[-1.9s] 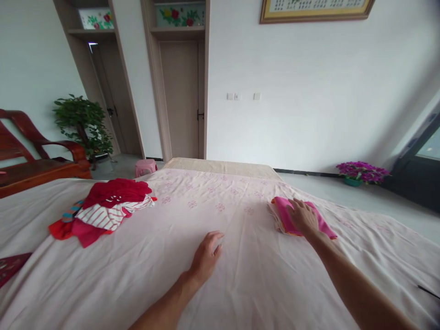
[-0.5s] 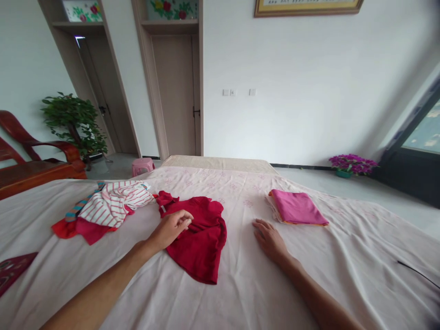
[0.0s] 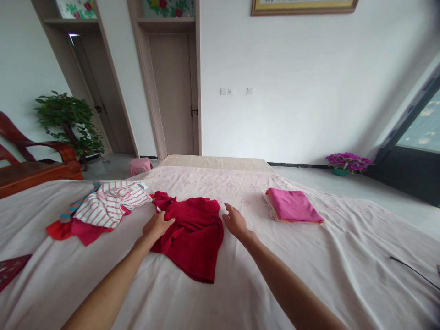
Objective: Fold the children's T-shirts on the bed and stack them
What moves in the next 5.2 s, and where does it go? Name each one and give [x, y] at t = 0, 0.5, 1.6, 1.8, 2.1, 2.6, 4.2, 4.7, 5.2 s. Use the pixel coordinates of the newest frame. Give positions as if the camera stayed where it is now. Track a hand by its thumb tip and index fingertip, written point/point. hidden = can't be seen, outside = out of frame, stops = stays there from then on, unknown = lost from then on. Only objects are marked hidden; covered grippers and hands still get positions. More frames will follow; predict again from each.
dark red T-shirt with white lettering: [192, 234] [209, 229] [213, 237] [212, 248] [210, 248] [202, 204] [208, 240] stops
left hand: [174, 218]/[167, 216] [197, 230]/[196, 222] [157, 219]/[156, 221] [160, 240]/[160, 242] [160, 250]/[165, 246] [155, 176]/[149, 173] [149, 296]/[158, 296] [193, 216]/[191, 207] [175, 212]/[174, 206]
right hand: [226, 215]/[225, 205] [239, 199]/[233, 197] [275, 213]/[276, 217] [277, 230]/[270, 225] [236, 224]/[233, 213] [245, 165]/[243, 164] [287, 248]/[282, 253] [221, 216]/[221, 205] [243, 231]/[235, 221]

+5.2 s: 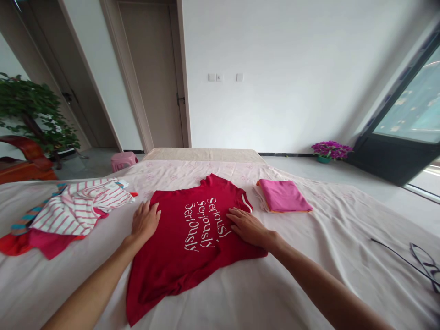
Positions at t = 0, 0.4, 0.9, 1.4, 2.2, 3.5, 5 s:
dark red T-shirt with white lettering: [195, 237] [200, 237] [202, 241] [203, 243] [199, 218] [200, 234] [203, 236]
left hand: [159, 210]/[158, 204] [159, 304]/[167, 283] [130, 304]/[149, 296] [134, 298]/[140, 290] [147, 256]/[155, 243] [152, 235]/[155, 225] [159, 234]/[162, 227]
right hand: [233, 226]/[225, 215] [266, 250]/[257, 246] [286, 279]/[272, 278] [285, 285]/[277, 287] [255, 223]/[256, 210] [248, 219]/[248, 210] [246, 218]/[243, 215]

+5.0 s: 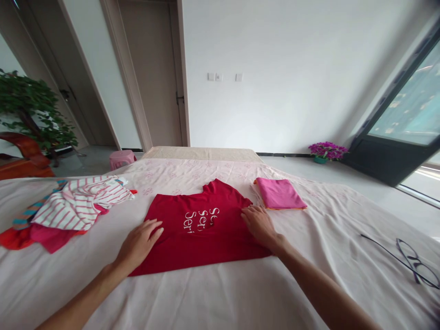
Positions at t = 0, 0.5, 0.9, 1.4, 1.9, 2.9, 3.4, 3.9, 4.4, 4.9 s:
dark red T-shirt with white lettering: [201, 231] [198, 232] [200, 234] [199, 240] [198, 241] [202, 243] stops
left hand: [159, 229]/[162, 222] [165, 198]/[165, 191] [154, 212]/[158, 210] [144, 239]/[149, 237] [142, 248]/[148, 245] [170, 252]/[171, 257] [218, 261]/[224, 236] [182, 252]/[185, 231] [176, 241]/[173, 224] [164, 236]/[162, 222]
right hand: [243, 214]/[240, 211] [230, 190]/[228, 186] [240, 195]/[238, 195] [246, 227]/[242, 226] [246, 237]/[246, 229] [241, 233]/[233, 221] [223, 236]/[221, 218] [242, 230]/[243, 216] [229, 229]/[230, 216] [229, 238]/[227, 220]

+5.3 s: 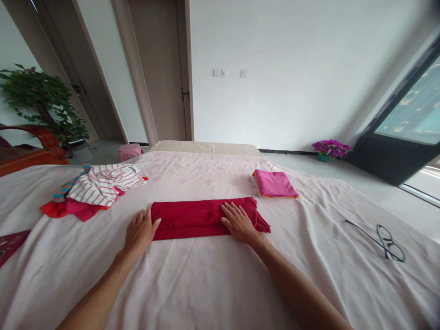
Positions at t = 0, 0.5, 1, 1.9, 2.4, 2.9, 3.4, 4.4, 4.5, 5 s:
dark red T-shirt with white lettering: [199, 219] [201, 219] [202, 219] [229, 217] [227, 217] [227, 217] [212, 219] [232, 218] stops
right hand: [224, 219]/[223, 206] [226, 217]/[226, 205] [213, 227]/[211, 211] [234, 211]/[229, 206] [232, 212]/[229, 200] [222, 223]/[222, 207] [217, 227]/[216, 211] [233, 210]/[229, 208] [235, 211]/[232, 207] [246, 208]/[245, 195]

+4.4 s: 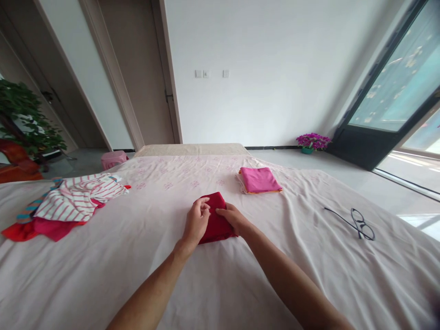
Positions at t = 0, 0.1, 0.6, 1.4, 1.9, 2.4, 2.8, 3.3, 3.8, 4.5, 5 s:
dark red T-shirt with white lettering: [215, 218] [217, 217] [219, 219] [219, 219] [217, 221] [218, 220] [233, 200] [259, 175] [260, 177] stops
left hand: [208, 209]/[210, 200] [204, 209]/[209, 200] [222, 217]/[219, 204] [212, 232]/[210, 212] [186, 227]/[186, 214] [187, 228]/[189, 218] [187, 228]/[189, 218] stops
right hand: [216, 210]/[213, 208] [219, 210]/[216, 206] [230, 206]/[229, 193] [226, 213]/[229, 202] [224, 216]/[234, 216] [226, 217]/[225, 216] [240, 196]/[238, 190] [268, 169]/[268, 168] [270, 175]/[269, 174] unknown

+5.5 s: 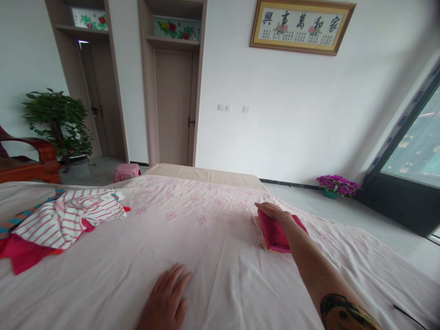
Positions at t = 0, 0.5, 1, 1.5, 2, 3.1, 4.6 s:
white T-shirt with red stripes: [66, 216] [66, 216] [66, 216] [66, 216] [66, 216] [68, 210] [150, 274]
left hand: [177, 297]/[191, 276] [178, 295]/[191, 275] [177, 298]/[191, 276] [176, 302]/[192, 277] [178, 304]/[191, 278] [44, 238]/[52, 236] [117, 258]/[125, 252]
right hand: [256, 204]/[261, 211] [251, 205]/[255, 210] [269, 217]/[266, 209] [266, 222]/[263, 211] unknown

